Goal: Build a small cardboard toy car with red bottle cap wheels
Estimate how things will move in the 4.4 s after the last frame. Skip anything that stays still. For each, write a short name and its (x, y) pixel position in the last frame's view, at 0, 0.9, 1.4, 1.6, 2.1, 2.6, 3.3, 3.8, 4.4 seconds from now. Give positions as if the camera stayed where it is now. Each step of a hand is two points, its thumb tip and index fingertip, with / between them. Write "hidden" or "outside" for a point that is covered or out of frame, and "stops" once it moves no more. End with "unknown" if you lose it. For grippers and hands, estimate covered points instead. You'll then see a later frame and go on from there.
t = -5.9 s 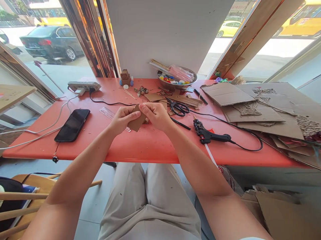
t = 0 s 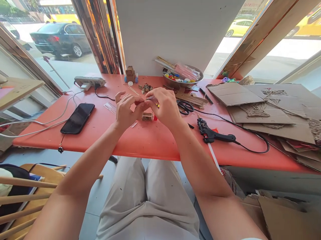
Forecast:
small folded cardboard piece with barcode label: (144, 103) (145, 104) (145, 104) (145, 104) (144, 104) (144, 106) (145, 107) (149, 110) (146, 109)
left hand: (143, 103)/(141, 105) (141, 100)/(138, 100) (141, 101)/(138, 100) (140, 101)/(138, 100) (142, 102)/(139, 100) (140, 101)/(136, 101) (141, 103)/(135, 103) (145, 100)/(144, 110) (151, 106)/(143, 109)
right hand: (143, 100)/(141, 97) (140, 101)/(149, 100) (141, 100)/(147, 100) (139, 100)/(146, 101) (141, 101)/(144, 99) (140, 100)/(143, 99) (141, 102)/(146, 100) (149, 104)/(144, 104) (139, 102)/(145, 103)

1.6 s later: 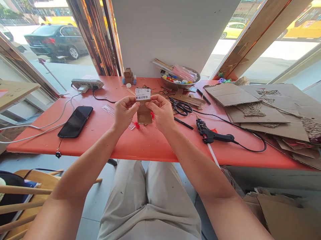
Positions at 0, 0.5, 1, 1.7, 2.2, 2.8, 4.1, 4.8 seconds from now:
small folded cardboard piece with barcode label: (144, 106) (144, 106) (143, 108) (145, 109) (149, 112) (145, 111) (147, 116) (147, 116)
left hand: (139, 103)/(137, 102) (141, 103)/(138, 102) (139, 103)/(135, 103) (140, 105)/(134, 105) (144, 102)/(143, 112) (151, 108)/(142, 110) (150, 111)/(141, 120) (148, 109)/(139, 120)
right hand: (138, 101)/(145, 102) (140, 103)/(143, 100) (139, 102)/(142, 101) (140, 104)/(145, 102) (148, 106)/(144, 106) (138, 104)/(144, 105) (134, 104)/(143, 111) (138, 103)/(142, 111)

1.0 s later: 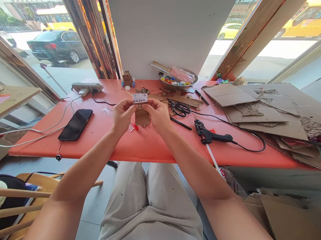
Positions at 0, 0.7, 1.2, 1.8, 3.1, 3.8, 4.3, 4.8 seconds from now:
small folded cardboard piece with barcode label: (141, 110) (143, 111) (147, 114) (143, 113) (145, 118) (145, 118) (144, 117) (142, 116)
left hand: (137, 105)/(134, 105) (139, 107)/(133, 107) (142, 105)/(142, 114) (149, 110)/(141, 112) (148, 113)/(139, 122) (146, 111)/(138, 122) stops
right hand: (138, 104)/(140, 103) (138, 106)/(144, 104) (146, 108)/(142, 108) (136, 106)/(142, 107) (132, 107)/(141, 113) (135, 106)/(141, 113) (137, 105)/(139, 110) (133, 104)/(137, 112)

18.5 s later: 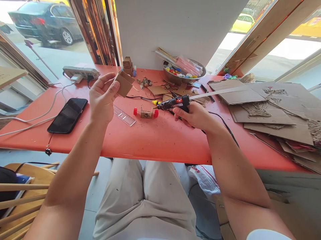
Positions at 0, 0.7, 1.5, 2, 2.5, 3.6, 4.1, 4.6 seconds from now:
small folded cardboard piece with barcode label: (124, 83) (124, 84) (141, 106) (143, 109) (144, 112) (147, 109) stops
black hot glue gun: (179, 103) (179, 105) (221, 133) (218, 136) (216, 138) (211, 127) stops
left hand: (117, 82)/(112, 75) (118, 83)/(111, 75) (143, 107)/(140, 96) (145, 112)/(142, 103) (145, 114)/(145, 106) (147, 116)/(143, 102) (145, 119)/(141, 108) (146, 118)/(142, 108)
right hand: (165, 109)/(176, 120) (165, 112)/(178, 122) (212, 137)/(215, 134) unknown

